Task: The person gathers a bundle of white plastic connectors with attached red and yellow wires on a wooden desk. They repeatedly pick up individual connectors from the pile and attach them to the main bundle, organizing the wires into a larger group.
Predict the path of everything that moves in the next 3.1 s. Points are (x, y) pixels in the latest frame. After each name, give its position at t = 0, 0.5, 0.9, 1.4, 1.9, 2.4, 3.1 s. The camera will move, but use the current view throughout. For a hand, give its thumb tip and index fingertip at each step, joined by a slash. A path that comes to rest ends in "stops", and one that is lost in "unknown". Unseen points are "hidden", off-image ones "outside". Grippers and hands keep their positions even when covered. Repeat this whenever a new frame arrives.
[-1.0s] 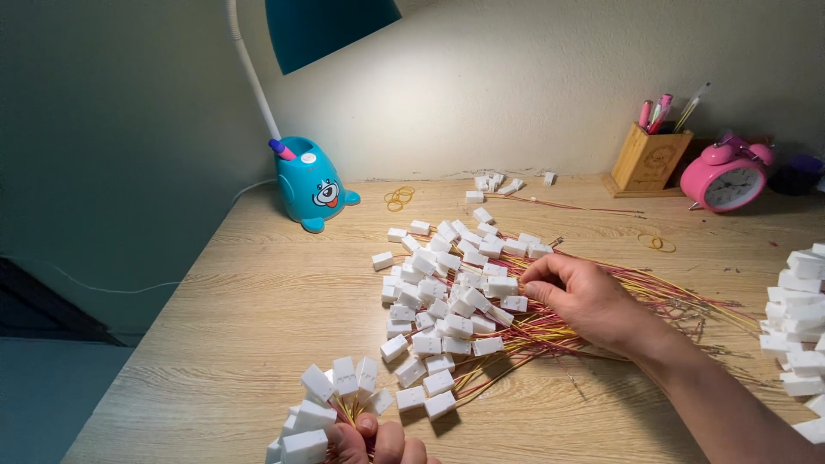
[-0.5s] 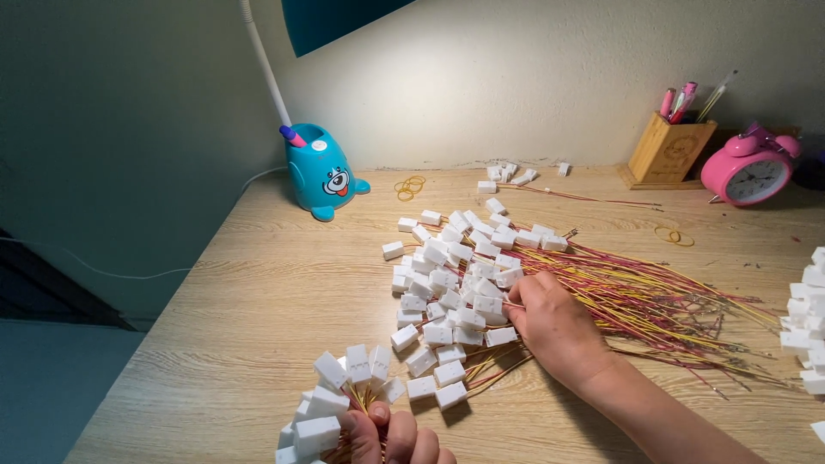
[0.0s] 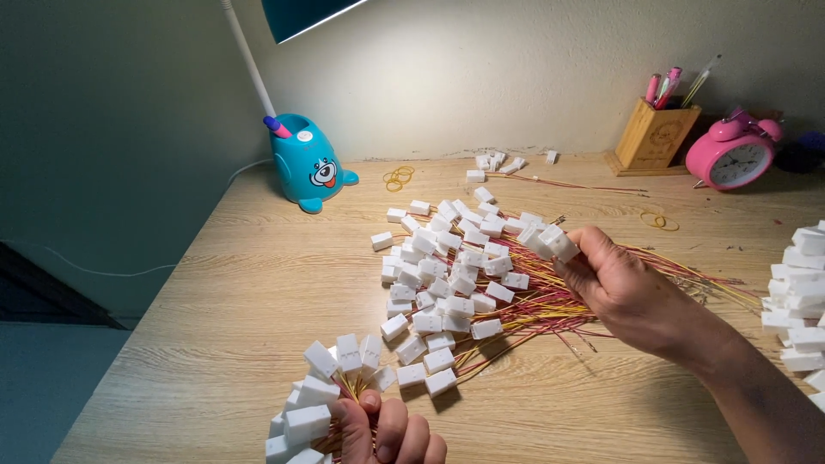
small bunch of white wired connectors: (554, 244) (506, 296) (541, 264) (532, 264) (496, 341) (491, 342) (490, 361)
right hand: (562, 267)/(564, 273) (525, 309)/(528, 298) (543, 268)/(546, 285) (562, 280)/(548, 281) (507, 343)/(496, 332) (504, 337)/(496, 328) (505, 356)/(506, 351)

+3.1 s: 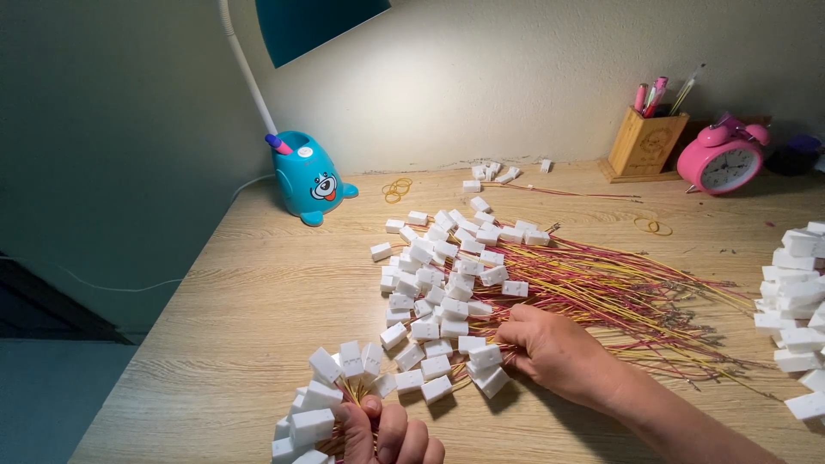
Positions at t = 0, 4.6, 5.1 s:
large bundle of white connectors with red and yellow wires: (331, 401) (449, 377) (452, 384)
right hand: (503, 362)/(503, 357) (488, 397)/(489, 347) (486, 398)/(484, 361)

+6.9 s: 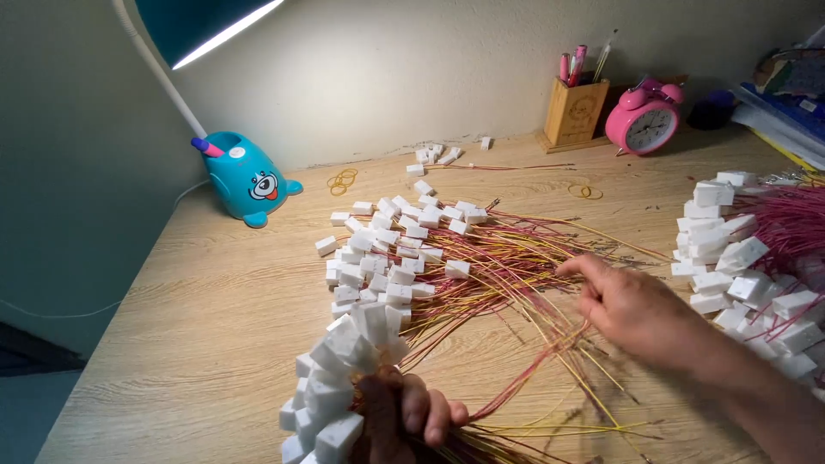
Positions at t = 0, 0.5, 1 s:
right hand: (577, 304)/(559, 278) (543, 316)/(527, 288) (563, 302)/(572, 280)

